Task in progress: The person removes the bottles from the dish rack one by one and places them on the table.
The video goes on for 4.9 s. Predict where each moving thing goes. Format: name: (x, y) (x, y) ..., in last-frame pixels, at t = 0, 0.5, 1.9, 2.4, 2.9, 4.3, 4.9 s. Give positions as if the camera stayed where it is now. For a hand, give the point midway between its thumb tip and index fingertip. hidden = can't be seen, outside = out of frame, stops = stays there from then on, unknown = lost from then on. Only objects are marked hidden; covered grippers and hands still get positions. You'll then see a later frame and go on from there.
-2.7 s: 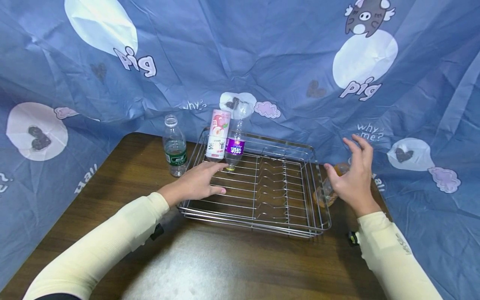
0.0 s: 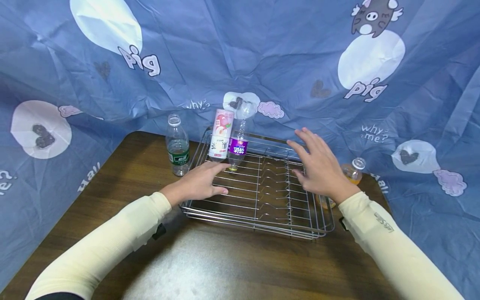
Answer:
right hand: (286, 156) (281, 156) (266, 155) (263, 155) (260, 155) (252, 152) (251, 154)

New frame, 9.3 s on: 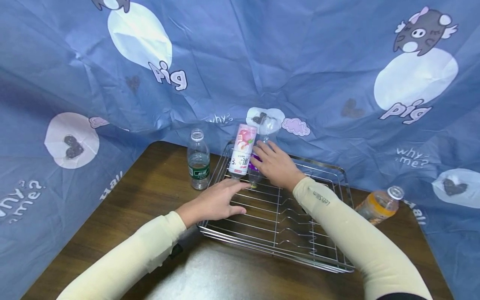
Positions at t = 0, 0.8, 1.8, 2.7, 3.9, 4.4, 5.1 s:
clear plastic bottle with purple label: (262, 151) (262, 151) (264, 152) (269, 151) (278, 151) (283, 151) (287, 152)
right hand: (255, 163) (254, 159) (254, 161) (256, 163) (267, 158) (272, 155) (280, 153)

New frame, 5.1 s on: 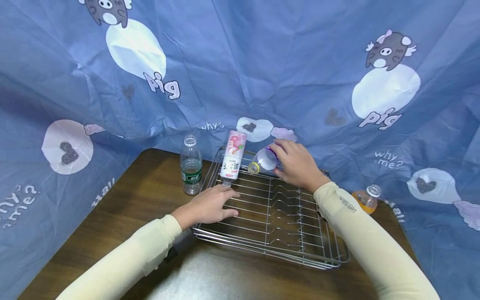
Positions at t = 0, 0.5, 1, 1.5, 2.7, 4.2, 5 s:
clear plastic bottle with purple label: (275, 156) (281, 155) (291, 154) (299, 151) (316, 154) (334, 160) (341, 167)
right hand: (268, 157) (276, 156) (284, 152) (293, 149) (314, 147) (331, 152) (340, 160)

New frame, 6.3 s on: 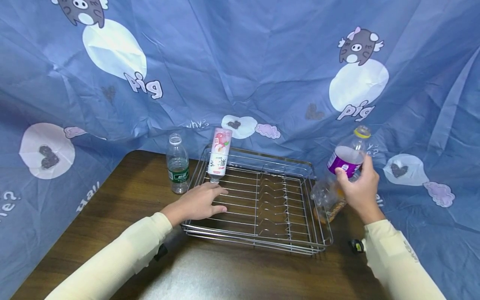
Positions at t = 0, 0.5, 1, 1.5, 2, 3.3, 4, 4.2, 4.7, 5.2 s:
clear plastic bottle with purple label: (340, 171) (351, 178) (359, 185) (363, 193) (358, 202) (349, 216) stops
right hand: (339, 161) (352, 167) (360, 175) (362, 183) (355, 193) (347, 208) (345, 209) (344, 210) (358, 206) (368, 200)

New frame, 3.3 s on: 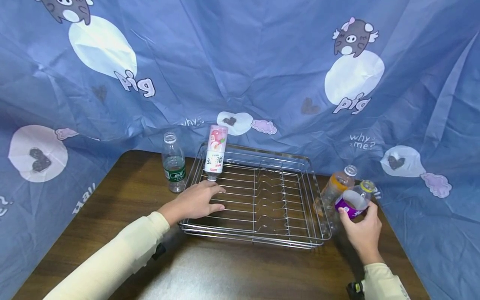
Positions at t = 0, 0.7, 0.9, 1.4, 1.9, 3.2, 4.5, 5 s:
left hand: (224, 197) (224, 197) (224, 197) (224, 198) (223, 198) (223, 198) (222, 180) (218, 176)
right hand: (344, 203) (343, 203) (342, 205) (356, 200) (365, 194) (346, 195) (306, 203) (305, 203)

